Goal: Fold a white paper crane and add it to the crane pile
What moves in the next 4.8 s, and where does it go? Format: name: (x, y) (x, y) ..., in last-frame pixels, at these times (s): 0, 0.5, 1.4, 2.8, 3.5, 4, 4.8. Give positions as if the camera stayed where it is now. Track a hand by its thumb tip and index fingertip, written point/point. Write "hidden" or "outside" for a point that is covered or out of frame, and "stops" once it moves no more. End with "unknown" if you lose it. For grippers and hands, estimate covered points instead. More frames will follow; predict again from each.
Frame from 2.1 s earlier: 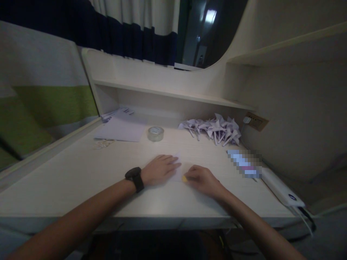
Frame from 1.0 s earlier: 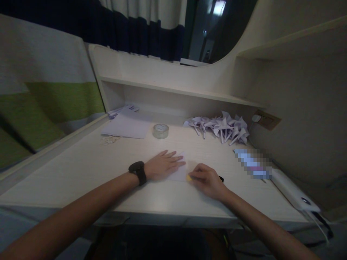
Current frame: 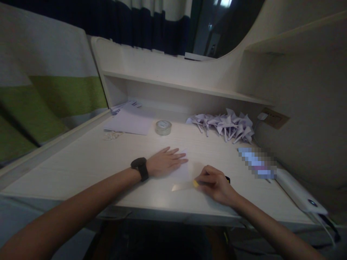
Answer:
yellow utility knife: (202, 183) (217, 179) (218, 176) (218, 176) (218, 176) (227, 169) (232, 164)
folded white paper triangle: (182, 158) (179, 152) (179, 154) (194, 151) (189, 154) (189, 154) hidden
white paper strip: (172, 176) (172, 176) (172, 176) (172, 176) (175, 172) (173, 177) (183, 137)
left hand: (180, 166)/(188, 161) (177, 158)/(179, 148) (178, 160)/(174, 154) (167, 141)/(165, 146) (164, 175)/(170, 172) (155, 183)/(170, 177) (181, 134)/(182, 140)
right hand: (197, 185)/(195, 184) (211, 182)/(207, 178) (182, 150)/(181, 147) (200, 140)/(204, 143) (205, 157)/(204, 151) (227, 174)/(222, 167) (192, 138)/(188, 139)

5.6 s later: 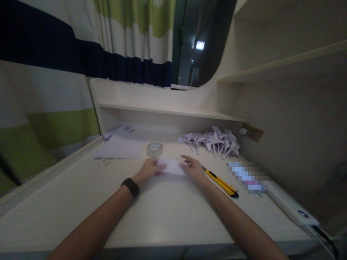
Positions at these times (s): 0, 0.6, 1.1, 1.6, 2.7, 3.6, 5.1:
white paper strip: (172, 167) (172, 164) (173, 163) stops
left hand: (169, 166)/(167, 166) (167, 163)/(165, 158) (169, 162)/(169, 162) (171, 164)/(171, 164) stops

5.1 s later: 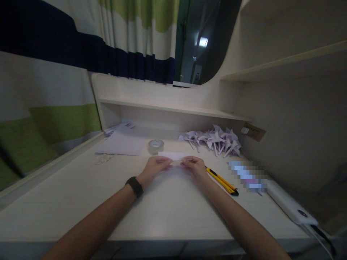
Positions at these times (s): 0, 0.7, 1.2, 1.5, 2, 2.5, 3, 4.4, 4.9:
white paper strip: (175, 158) (175, 158) (174, 158) (175, 157) (175, 157) (173, 155) (172, 158) (179, 159) (174, 170)
left hand: (173, 161)/(172, 162) (173, 161)/(172, 162) (173, 160)/(172, 162) (173, 161)/(172, 162) (173, 160)/(172, 160) (170, 158)/(169, 156) (170, 160)/(169, 159) (168, 166)/(173, 163) (171, 176)/(173, 174)
right hand: (182, 160)/(183, 159) (182, 160)/(183, 159) (182, 160)/(183, 159) (182, 161)/(183, 160) (181, 161)/(183, 160) (183, 159)/(184, 158) (180, 165)/(176, 160) (188, 159)/(184, 156) (178, 175)/(173, 174)

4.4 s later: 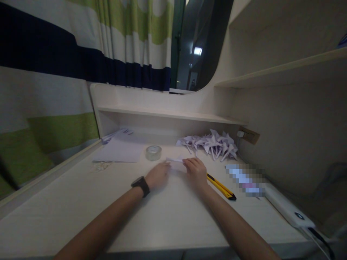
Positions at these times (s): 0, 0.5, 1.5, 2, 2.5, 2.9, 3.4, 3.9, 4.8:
white paper strip: (177, 165) (172, 176) (173, 179) (173, 180) (173, 179) stops
left hand: (167, 171)/(171, 168) (169, 182)/(171, 180) (166, 186)/(168, 188) (165, 185)/(165, 188) (166, 184)/(167, 187) (166, 179)/(167, 185) (165, 182)/(164, 185) (163, 184)/(163, 186) (162, 178)/(162, 183)
right hand: (186, 164)/(182, 161) (176, 181)/(171, 180) (181, 187)/(181, 190) (182, 187)/(180, 188) (183, 185)/(180, 186) (184, 182)/(179, 183) (184, 181)/(179, 183) (183, 185)/(181, 186) (186, 183)/(182, 184)

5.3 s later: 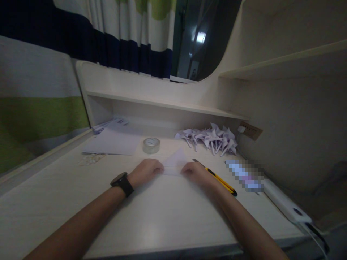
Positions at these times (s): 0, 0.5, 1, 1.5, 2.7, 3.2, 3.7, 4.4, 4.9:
left hand: (161, 170)/(162, 173) (164, 173)/(165, 177) (165, 175)/(169, 180) (166, 177)/(167, 180) (167, 176)/(168, 178) (166, 174)/(167, 176) (166, 174)/(168, 179) (166, 175)/(164, 178) (167, 174)/(170, 176)
right hand: (187, 174)/(181, 175) (188, 176)/(183, 178) (187, 176)/(182, 178) (187, 179)/(183, 182) (185, 174)/(181, 176) (184, 176)/(180, 177) (185, 175)/(180, 177) (181, 176)/(178, 176) (178, 176)/(173, 174)

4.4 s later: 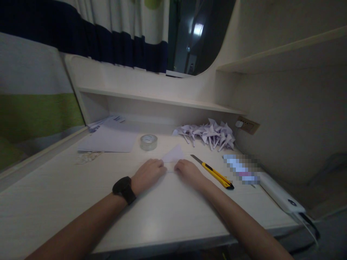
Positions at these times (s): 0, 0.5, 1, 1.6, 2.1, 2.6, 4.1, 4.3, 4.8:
yellow utility knife: (214, 173) (214, 173) (214, 173) (214, 173) (214, 173) (210, 169) (172, 147) (170, 147) (161, 140)
white paper strip: (170, 168) (170, 166) (170, 168) (172, 165) (170, 159) (146, 142) (139, 138) (139, 135) (141, 136)
left hand: (164, 171)/(162, 174) (165, 170)/(168, 171) (167, 172)/(168, 173) (167, 173)/(172, 167) (160, 164)/(162, 165) (145, 147)/(143, 145) (142, 141)/(141, 141) (140, 137)/(137, 142) (143, 141)/(143, 142)
right hand: (179, 171)/(176, 172) (175, 171)/(171, 170) (175, 172)/(170, 170) (174, 171)/(169, 170) (180, 161)/(176, 159) (209, 169)/(211, 163) (169, 150)/(170, 149) (167, 149)/(168, 148) (157, 144)/(158, 140)

